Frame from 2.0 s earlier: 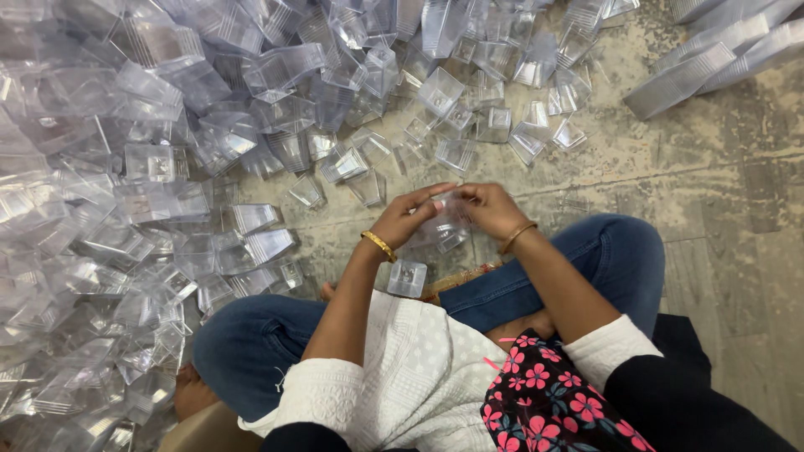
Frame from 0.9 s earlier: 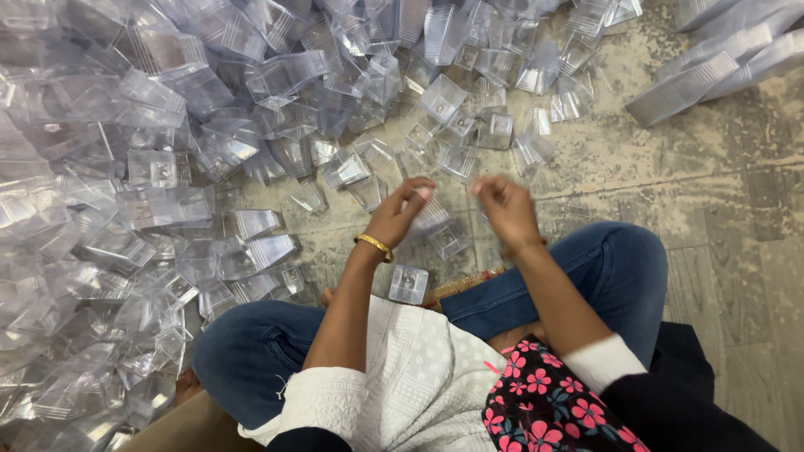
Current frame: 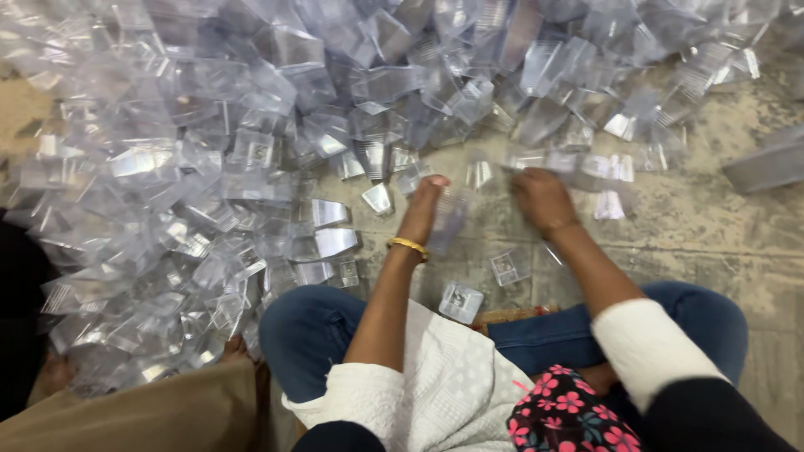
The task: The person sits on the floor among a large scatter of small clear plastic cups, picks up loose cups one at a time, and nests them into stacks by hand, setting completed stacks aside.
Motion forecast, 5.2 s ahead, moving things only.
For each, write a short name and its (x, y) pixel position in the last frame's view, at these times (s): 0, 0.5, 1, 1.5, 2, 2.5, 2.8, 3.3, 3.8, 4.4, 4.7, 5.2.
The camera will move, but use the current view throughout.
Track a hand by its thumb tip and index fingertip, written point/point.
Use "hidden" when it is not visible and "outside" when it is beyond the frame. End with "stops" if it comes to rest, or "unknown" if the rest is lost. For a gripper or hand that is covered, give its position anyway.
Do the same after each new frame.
stack of clear plastic cups: (446, 221) (494, 265) (464, 218) (456, 211) (473, 224) (488, 243) (487, 248) (493, 237) (499, 241) (487, 206) (488, 181) (496, 186)
short stack of clear cups: hidden hidden hidden (584, 163) (582, 198) hidden hidden hidden hidden hidden hidden hidden
clear plastic cup: hidden hidden hidden (639, 221) (637, 221) (634, 221) (618, 224) hidden hidden hidden hidden hidden
clear plastic cup: hidden hidden hidden (666, 166) (666, 166) (666, 166) (666, 166) (666, 166) (615, 182) (564, 223) (525, 214) hidden
left hand: (440, 183)/(447, 183) (506, 228)/(513, 200) (461, 177)/(477, 184) (446, 167)/(463, 175) (475, 185)/(481, 191) (498, 207)/(508, 206) (503, 213)/(507, 208) (503, 205)/(508, 196) (511, 211)/(521, 197) (473, 166)/(476, 153) (453, 158)/(451, 141) (459, 163)/(453, 134)
right hand: (513, 186)/(508, 177) (521, 220)/(516, 219) (608, 134)/(623, 103) (587, 173)/(589, 164) (601, 188)/(595, 190) (609, 224)/(612, 212) (631, 226)/(631, 220) (677, 180)/(669, 170) (583, 207)/(589, 190) (559, 248)/(569, 217) (495, 258)/(506, 217) (489, 242)/(529, 204)

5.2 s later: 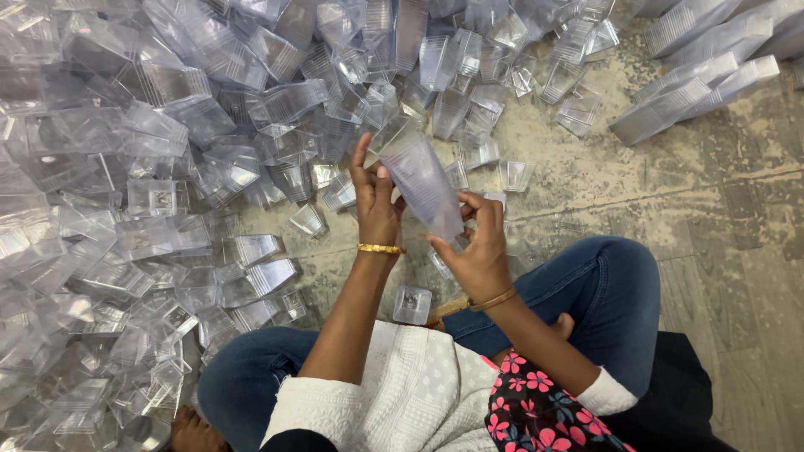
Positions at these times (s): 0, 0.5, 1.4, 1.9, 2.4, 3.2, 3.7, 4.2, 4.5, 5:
stack of clear plastic cups: (423, 183) (404, 207) (698, 105) hidden hidden hidden hidden hidden hidden hidden
clear square plastic cup: (449, 257) (449, 257) (449, 257) (449, 257) (449, 257) (449, 257) (449, 257) (449, 257) (444, 236) (478, 250)
left hand: (383, 168)/(370, 140) (360, 167)/(413, 154) (348, 209)/(372, 208) (348, 213)/(369, 216) (348, 210)/(358, 207) (316, 177)/(322, 168) (349, 175)/(348, 155) (410, 252)/(402, 194) (431, 246)/(425, 203) (452, 251)/(457, 203)
right hand: (430, 239)/(458, 194) (422, 274)/(423, 219) (730, 101)/(704, 85) (686, 86)/(684, 93) (658, 58)/(683, 24) (401, 298)/(391, 250) unknown

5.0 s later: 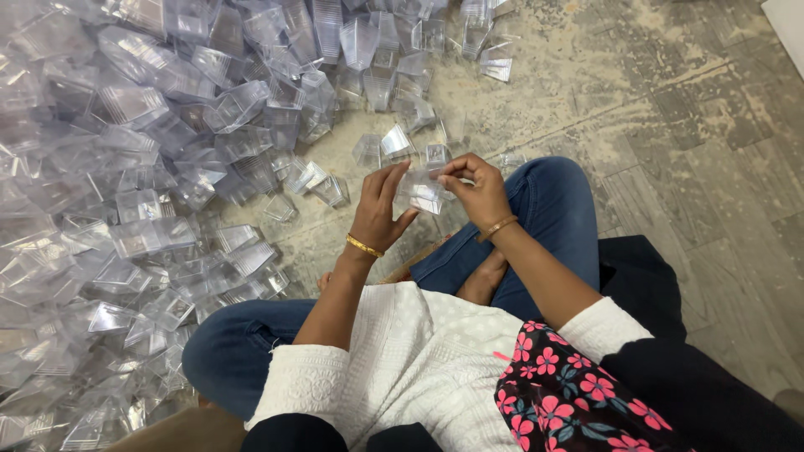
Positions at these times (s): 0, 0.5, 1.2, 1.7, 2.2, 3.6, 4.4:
clear square plastic cup: (421, 191) (424, 189) (399, 176) (369, 155) (345, 145) hidden hidden
left hand: (419, 212)/(407, 164) (416, 211)/(404, 168) (414, 201)/(391, 157) (395, 161)/(351, 118) (381, 120)/(325, 87) (369, 146)/(387, 145) (376, 149)/(383, 143)
right hand: (442, 179)/(445, 172) (455, 179)/(456, 170) (751, 135)/(759, 126) (523, 170)/(522, 160) (456, 145)/(447, 124) (423, 156)/(413, 131) (423, 150)/(414, 143)

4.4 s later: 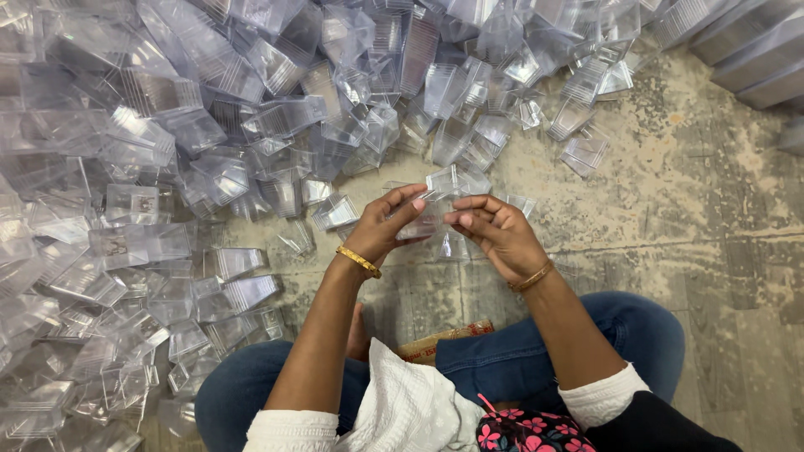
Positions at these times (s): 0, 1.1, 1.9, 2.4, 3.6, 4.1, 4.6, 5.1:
stack of clear plastic cups: (425, 218) (439, 203) (404, 223) (390, 205) hidden (469, 226) stops
left hand: (419, 202)/(426, 190) (438, 194)/(432, 163) (413, 191)/(421, 202) (415, 202)/(393, 203) (365, 184)/(351, 165) (249, 279)/(178, 255) (233, 325)/(174, 320) (292, 202)/(256, 203)
right hand: (468, 217)/(459, 203) (477, 205)/(474, 189) (482, 210)/(480, 194) (508, 200)/(516, 183) (419, 290)/(430, 242) (457, 239)/(479, 176) (463, 232)/(499, 174) (468, 231)/(507, 174)

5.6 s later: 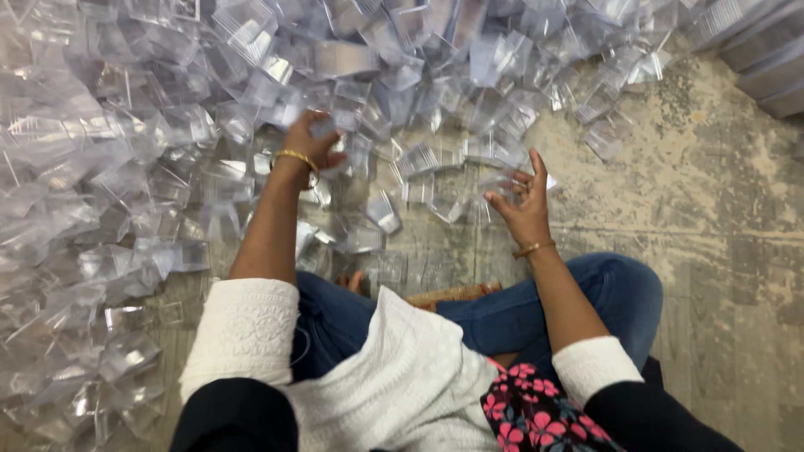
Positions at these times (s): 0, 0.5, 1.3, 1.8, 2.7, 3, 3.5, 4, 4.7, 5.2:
stack of clear plastic cups: (505, 191) (521, 179) (467, 209) (367, 191) (424, 215) (391, 178) (411, 196) (403, 185) (387, 197) (412, 201)
left hand: (349, 129)/(329, 107) (285, 193)/(251, 240) (435, 165)/(423, 127) (367, 158)/(370, 148) (432, 188)/(432, 184) (391, 146)/(400, 150) (408, 154)/(429, 171) (411, 156)/(406, 172) (404, 193)/(394, 171) (421, 175)/(412, 163)
right hand: (483, 195)/(532, 147) (499, 183)/(553, 141) (461, 220)/(475, 179) (436, 262)/(437, 255) (452, 190)/(451, 181) (438, 182)/(434, 162) (463, 196)/(453, 189) (485, 186)/(482, 170) (416, 180)/(415, 155) (442, 170)/(428, 182)

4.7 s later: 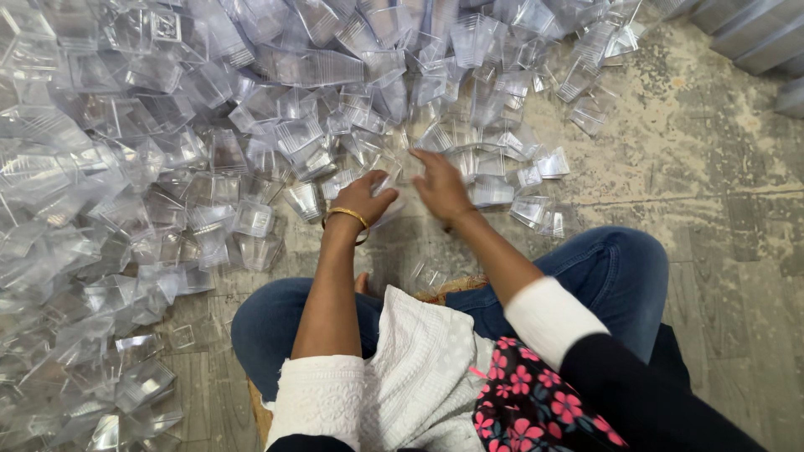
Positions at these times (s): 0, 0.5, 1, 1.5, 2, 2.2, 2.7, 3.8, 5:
stack of clear plastic cups: (383, 198) (408, 200) (395, 204) (403, 208) (411, 212) (400, 209) (412, 221) (409, 203) (404, 169)
short stack of clear cups: (435, 139) (435, 139) (424, 160) hidden hidden hidden hidden hidden hidden
left hand: (399, 192)/(387, 172) (414, 172)/(404, 162) (399, 174)/(380, 173) (408, 166)/(404, 181) (414, 165)/(415, 171) (399, 152)/(401, 168) (422, 175)/(419, 166) (405, 164)/(397, 155) (365, 129)/(374, 105)
right hand: (410, 178)/(406, 153) (435, 165)/(422, 179) (421, 161)/(431, 136) (468, 173)/(467, 154) (443, 164)/(435, 176) (422, 180)/(419, 177) (431, 162)/(420, 163) (430, 148)/(434, 146) (422, 224)/(416, 190)

